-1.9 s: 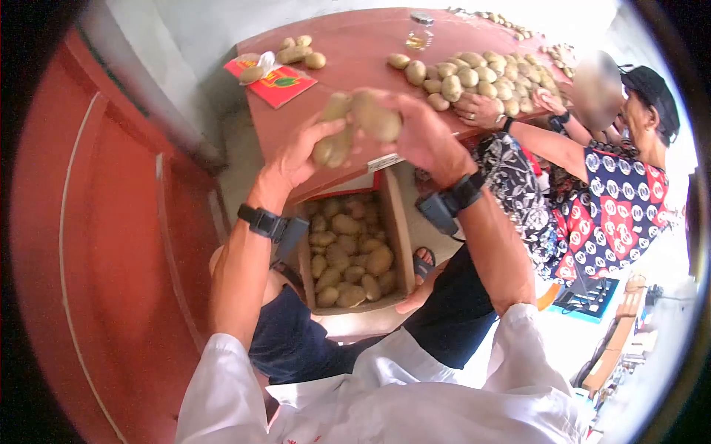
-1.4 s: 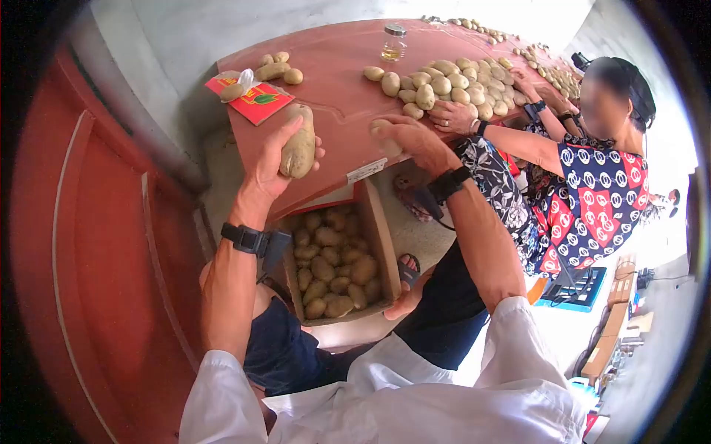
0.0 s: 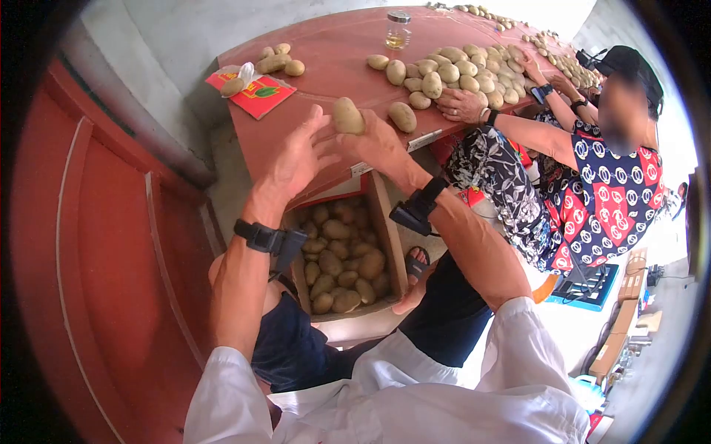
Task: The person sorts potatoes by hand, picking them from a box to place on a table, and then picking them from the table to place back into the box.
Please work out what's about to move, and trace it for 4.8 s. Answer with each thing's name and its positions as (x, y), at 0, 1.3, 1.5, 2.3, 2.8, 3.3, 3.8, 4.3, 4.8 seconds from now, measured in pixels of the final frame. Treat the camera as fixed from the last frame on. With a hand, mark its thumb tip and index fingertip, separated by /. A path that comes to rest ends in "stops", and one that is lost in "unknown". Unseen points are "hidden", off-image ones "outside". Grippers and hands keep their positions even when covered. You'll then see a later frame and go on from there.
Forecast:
long large potato: (348, 118) (385, 123) (385, 121) (396, 122) stops
plump large potato: (372, 264) (372, 264) (372, 264) (372, 264) (372, 264) (373, 259) (374, 260) (356, 202) (370, 129)
left hand: (309, 104)/(335, 119) (306, 116)/(327, 122) (306, 116)/(327, 123) (308, 127)/(323, 127) (363, 214)/(366, 212) (378, 271)/(372, 249) (382, 264)/(364, 245) (365, 196)/(348, 186) (380, 120)/(362, 134)
right hand: (338, 139)/(348, 119) (381, 126)/(396, 122) (385, 137)/(396, 116) (392, 101)/(400, 89) (395, 129)/(389, 129) (443, 113)/(434, 110) (455, 124)/(443, 118) (443, 127)/(431, 122) (449, 126)/(438, 123)

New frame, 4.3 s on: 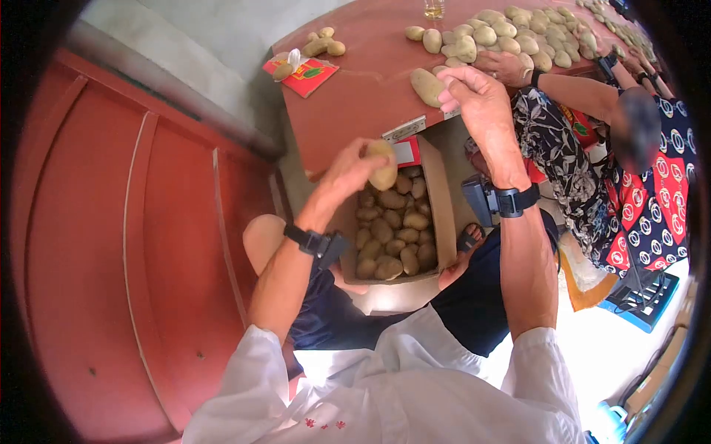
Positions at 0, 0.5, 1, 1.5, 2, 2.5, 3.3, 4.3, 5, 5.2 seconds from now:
plump large potato: (381, 164) (403, 96) stops
oval yellowish potato: hidden hidden hidden hidden hidden hidden hidden hidden (390, 254) (401, 231)
left hand: (385, 158)/(375, 150) (409, 86)/(397, 102) (402, 111)/(389, 111) (373, 255)/(372, 252) (370, 267)/(371, 262) (379, 265)/(381, 258) (380, 263)/(381, 262) (388, 278)/(391, 255) (396, 264)/(393, 244) (407, 239)/(401, 222)
right hand: (448, 82)/(438, 78) (458, 80)/(449, 79) (454, 82)/(444, 83) (440, 91)/(432, 98) (411, 115)/(409, 119) (397, 147)/(394, 144) (397, 181)/(396, 172) (402, 193)/(404, 185) (407, 198)/(407, 188) (409, 201)/(408, 189)

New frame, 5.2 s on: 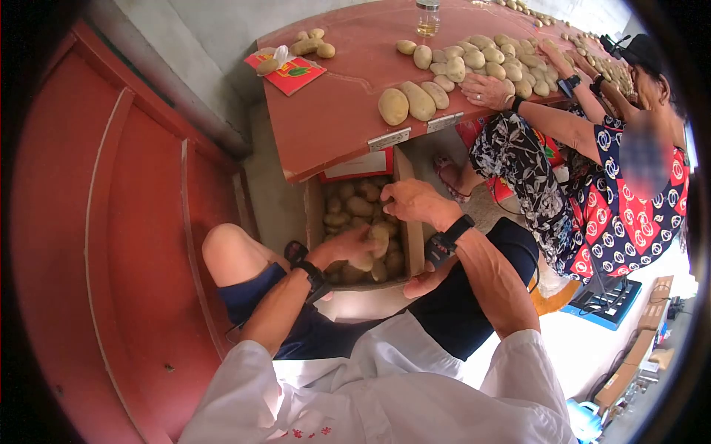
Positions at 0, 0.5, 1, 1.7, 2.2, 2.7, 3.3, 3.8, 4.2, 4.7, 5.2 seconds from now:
oval yellowish potato: (378, 239) (375, 172) (406, 111) (408, 71) (405, 60) stops
smooth oval potato: (360, 259) (363, 210) (335, 130) (335, 108) (338, 106) (379, 58) (393, 67) (396, 61) stops
left hand: (382, 247)/(374, 230) (370, 172)/(383, 172) (324, 105)/(342, 112) (315, 89)/(333, 90) (310, 85)/(334, 90) (295, 86)/(316, 90) (274, 89)/(296, 90) (278, 85)/(300, 87) (283, 80)/(303, 82) (284, 66)/(301, 68) (275, 58)/(288, 61)
right hand: (389, 210)/(388, 198) (368, 194)/(364, 156) (400, 106)/(400, 98) (405, 67)/(409, 65) (339, 121)/(327, 88) (366, 63)/(376, 56) (390, 68)/(401, 60) (413, 74)/(407, 61) (419, 60)/(419, 52) (373, 120)/(368, 117) (363, 220)/(363, 209)

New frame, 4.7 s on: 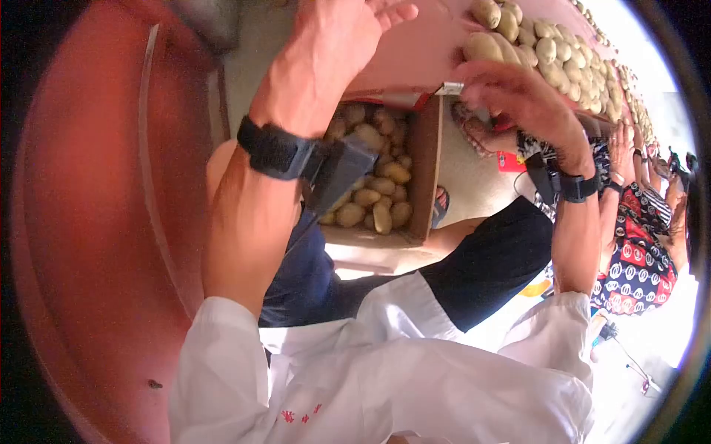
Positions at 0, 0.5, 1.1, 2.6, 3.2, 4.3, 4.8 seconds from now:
oblong tan potato: hidden hidden hidden hidden hidden (420, 116) (441, 88)
small pale potato: hidden hidden hidden hidden hidden (414, 148) (438, 131)
right hand: (474, 94)/(460, 80) (372, 172)/(371, 155) (361, 199)/(364, 186) (363, 207)/(368, 203) (363, 203)/(372, 196) (429, 122)/(411, 121) (471, 86)/(441, 84)

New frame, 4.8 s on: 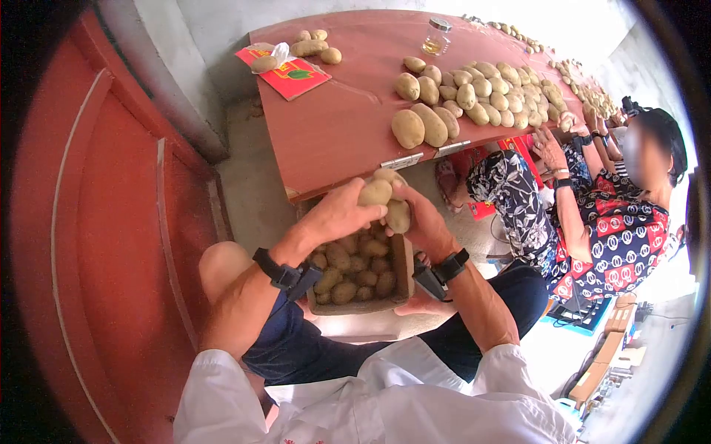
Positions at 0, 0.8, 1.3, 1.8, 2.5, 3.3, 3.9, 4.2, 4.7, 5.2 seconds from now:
smooth oval potato: (407, 87) (382, 77) (366, 97) stops
oblong tan potato: (378, 190) (321, 128) (317, 117) (322, 116) (376, 72) (389, 96) stops
small pale potato: (398, 215) (392, 137) (388, 100) (385, 114) stops
left hand: (385, 212)/(372, 198) (317, 114)/(329, 118) (311, 97)/(327, 107) (313, 98)/(326, 106) (316, 105)/(328, 114) (300, 118)/(315, 125) (295, 150)/(317, 158) (309, 147)/(332, 157) (319, 132)/(341, 144) (325, 123)/(346, 136)
right hand: (398, 181)/(379, 185) (379, 86)/(372, 79) (378, 98)/(377, 83) (373, 99)/(366, 86) (364, 84)/(376, 76) (399, 106)/(399, 104) (362, 254)/(357, 249) (360, 261)/(356, 253) (344, 301)/(337, 287) (333, 298)/(327, 287)

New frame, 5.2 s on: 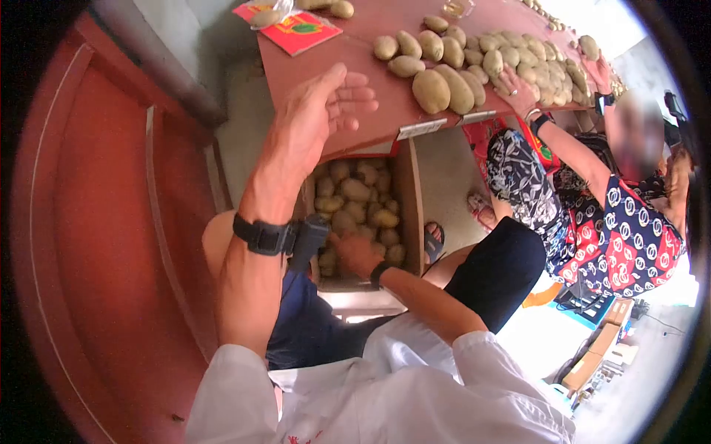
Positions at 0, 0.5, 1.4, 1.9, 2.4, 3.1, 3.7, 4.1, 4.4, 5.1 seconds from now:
oblong speckled potato: (334, 255) (335, 253) (369, 192) (399, 98) (400, 109) stops
rounded brown potato: (393, 257) (393, 257) (393, 257) (393, 257) (393, 257) (393, 257) (393, 252) (396, 254) (398, 256) (340, 66)
left hand: (338, 67)/(361, 82) (336, 70)/(358, 86) (312, 69)/(337, 79) (307, 71)/(332, 81) (368, 119)/(378, 129) (391, 225)/(382, 228) (394, 253)/(392, 241) (391, 260)/(388, 243) (394, 260)/(387, 235) (333, 82)/(315, 60)
right hand: (341, 249)/(335, 237) (338, 257)/(339, 247) (378, 203)/(368, 173) (403, 123)/(402, 94) (436, 106)/(430, 92) (457, 97)/(443, 88) (512, 111)/(501, 100) (508, 118)/(495, 105) (504, 139)/(491, 122) (490, 173)/(481, 159)

